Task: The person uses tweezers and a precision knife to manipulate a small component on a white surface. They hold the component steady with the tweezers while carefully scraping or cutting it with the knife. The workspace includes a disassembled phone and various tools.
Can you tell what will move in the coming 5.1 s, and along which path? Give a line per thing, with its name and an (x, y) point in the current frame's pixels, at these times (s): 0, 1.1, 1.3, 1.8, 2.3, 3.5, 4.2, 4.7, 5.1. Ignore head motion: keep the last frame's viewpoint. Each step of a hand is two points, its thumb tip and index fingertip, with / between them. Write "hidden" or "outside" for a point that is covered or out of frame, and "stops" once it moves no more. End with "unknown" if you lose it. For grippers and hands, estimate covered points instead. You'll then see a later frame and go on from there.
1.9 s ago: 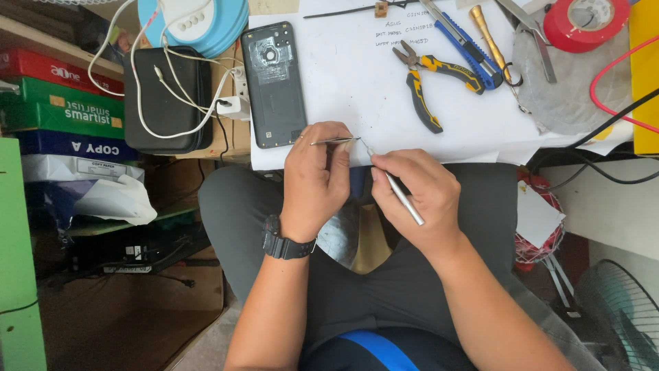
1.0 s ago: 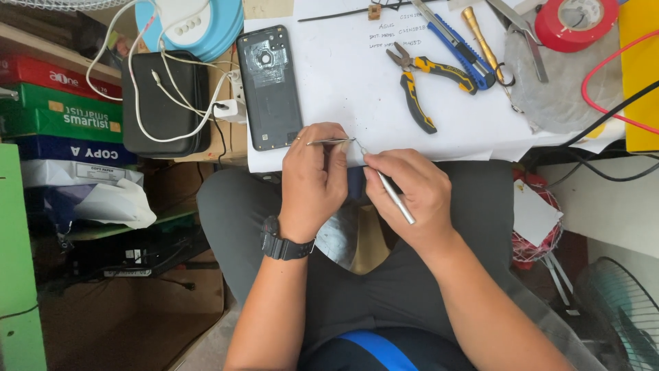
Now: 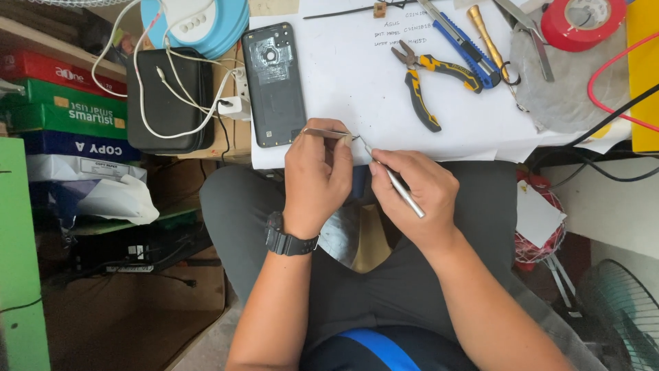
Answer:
silver precision knife: (394, 181) (406, 172) stops
left hand: (340, 140)/(345, 133) (336, 137)/(327, 123) (337, 138)/(328, 125) (337, 138)/(329, 126) (338, 138)/(329, 125) (338, 140)/(333, 128) stops
right hand: (376, 162)/(374, 155) (394, 158)/(388, 155) (395, 155)/(388, 155) stops

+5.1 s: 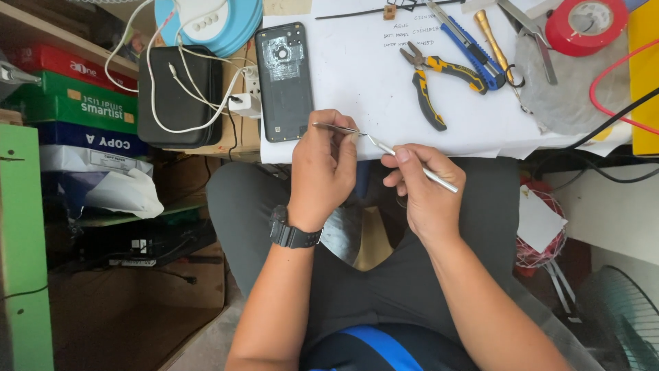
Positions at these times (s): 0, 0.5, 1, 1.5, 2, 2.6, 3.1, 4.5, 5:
silver precision knife: (414, 165) (410, 170) (403, 172) (404, 174) (400, 174) (400, 172) (399, 173) (389, 183) (390, 181)
right hand: (402, 149)/(396, 149) (399, 154)/(391, 149) (390, 157)/(386, 150) (392, 158)/(386, 152) (387, 159)/(382, 151) (387, 157)/(381, 150) (384, 159)/(380, 150) (376, 163)/(374, 158) (376, 160)/(374, 158)

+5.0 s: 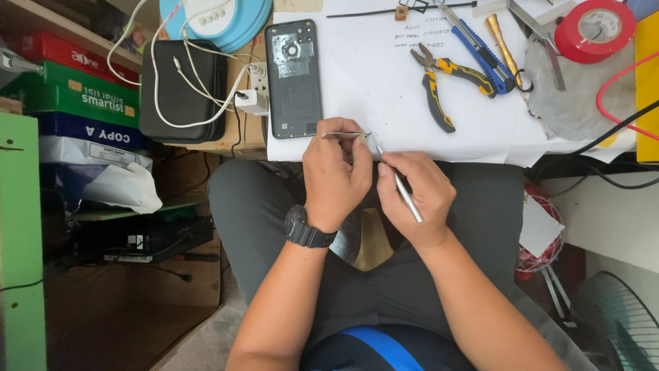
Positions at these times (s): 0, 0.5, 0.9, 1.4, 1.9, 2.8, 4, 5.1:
metal tweezers: (345, 135) (345, 135) (346, 136) (349, 138) (349, 138) (344, 134) (330, 138) (337, 133)

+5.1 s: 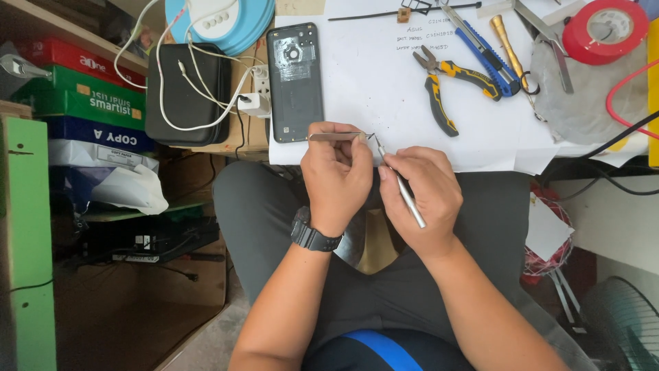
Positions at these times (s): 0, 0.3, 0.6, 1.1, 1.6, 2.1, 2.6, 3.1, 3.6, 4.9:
metal tweezers: (338, 137) (340, 137) (339, 138) (342, 137) (350, 145) (350, 145) (348, 145) (350, 145) (349, 143) (341, 134)
left hand: (355, 139)/(351, 130) (356, 139)/(352, 131) (356, 140)/(352, 133) (357, 142)/(354, 135) (359, 148)/(359, 142) (358, 147)/(358, 142) (359, 145)/(357, 142) (358, 146)/(359, 141) (358, 144)/(358, 140) (353, 138)/(353, 131)

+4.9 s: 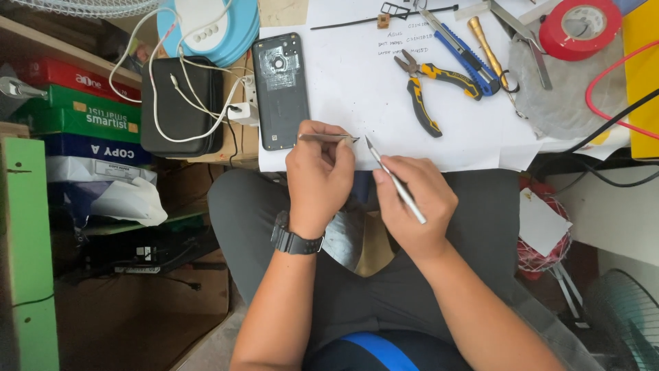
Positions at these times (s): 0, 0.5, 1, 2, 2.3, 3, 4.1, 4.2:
metal tweezers: (326, 138) (322, 125) (324, 127) (326, 131) stops
left hand: (339, 141)/(338, 136) (338, 140)/(312, 111) (339, 139)/(325, 123) (340, 140)/(329, 127) stops

